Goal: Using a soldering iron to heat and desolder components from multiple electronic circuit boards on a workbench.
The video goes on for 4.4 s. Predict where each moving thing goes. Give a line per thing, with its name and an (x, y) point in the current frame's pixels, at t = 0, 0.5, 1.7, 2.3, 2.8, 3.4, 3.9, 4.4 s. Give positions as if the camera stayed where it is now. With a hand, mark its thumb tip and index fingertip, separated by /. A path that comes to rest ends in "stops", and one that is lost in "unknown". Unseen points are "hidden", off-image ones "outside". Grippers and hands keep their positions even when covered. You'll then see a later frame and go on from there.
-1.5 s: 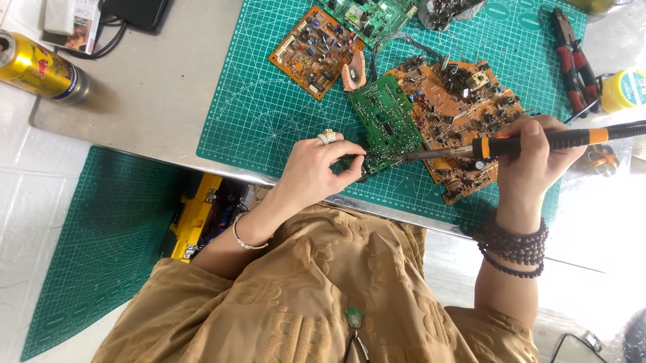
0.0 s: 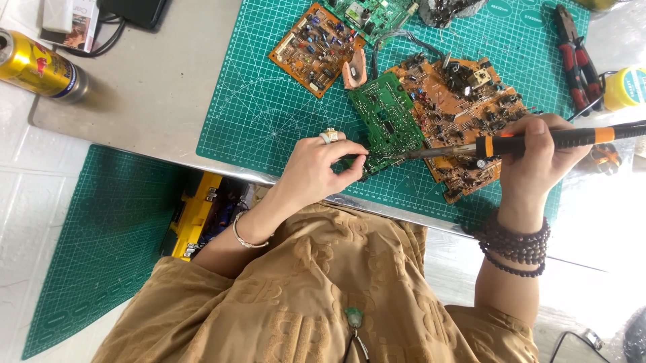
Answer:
right hand: (535, 124)/(527, 139) (536, 123)/(540, 133) (536, 122)/(544, 127) (540, 122)/(547, 126) (538, 122)/(552, 125) (533, 123)/(521, 142) (536, 122)/(543, 129) (536, 123)/(548, 126)

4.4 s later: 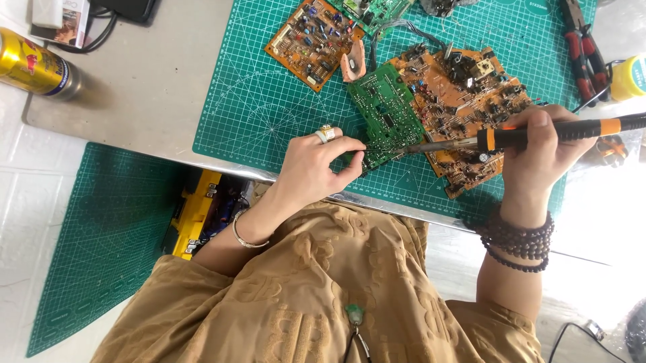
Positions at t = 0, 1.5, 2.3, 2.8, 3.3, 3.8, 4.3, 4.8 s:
right hand: (539, 116)/(552, 119) (538, 116)/(549, 119) (542, 113)/(560, 118) (544, 114)/(560, 118) (548, 115)/(561, 120) (547, 115)/(564, 120) (547, 113)/(563, 120) (542, 114)/(542, 128)

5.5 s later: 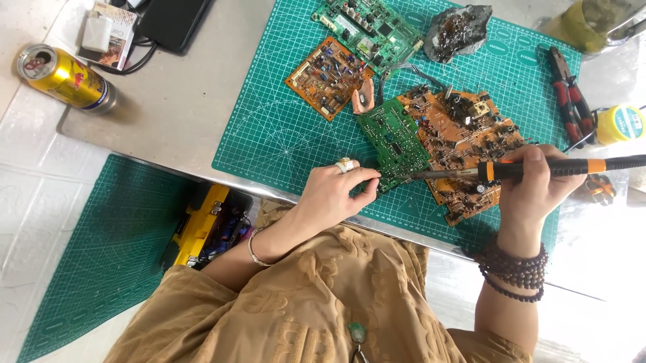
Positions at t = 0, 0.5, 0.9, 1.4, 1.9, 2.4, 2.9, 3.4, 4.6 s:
right hand: (532, 152)/(528, 168) (535, 151)/(551, 160) (538, 151)/(548, 157) (542, 149)/(556, 157) (545, 149)/(558, 155) (541, 150)/(554, 155) (540, 150)/(553, 156) (539, 149)/(552, 156) (540, 149)/(557, 156)

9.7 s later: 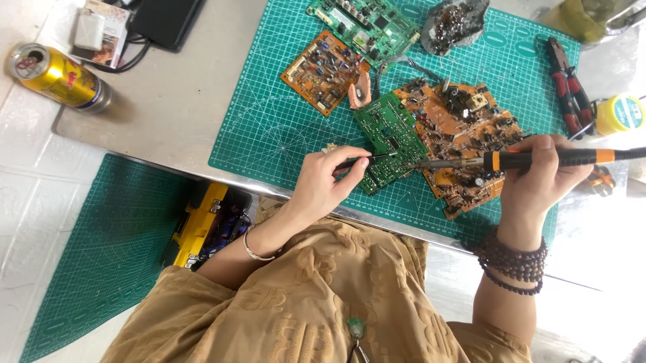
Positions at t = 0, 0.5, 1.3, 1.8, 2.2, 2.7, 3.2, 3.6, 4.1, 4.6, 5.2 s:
black and orange soldering iron: (510, 160) (512, 159) (497, 161) stops
right hand: (544, 140)/(560, 146) (547, 139)/(559, 146) (525, 143)/(516, 159) (522, 141)/(511, 160) stops

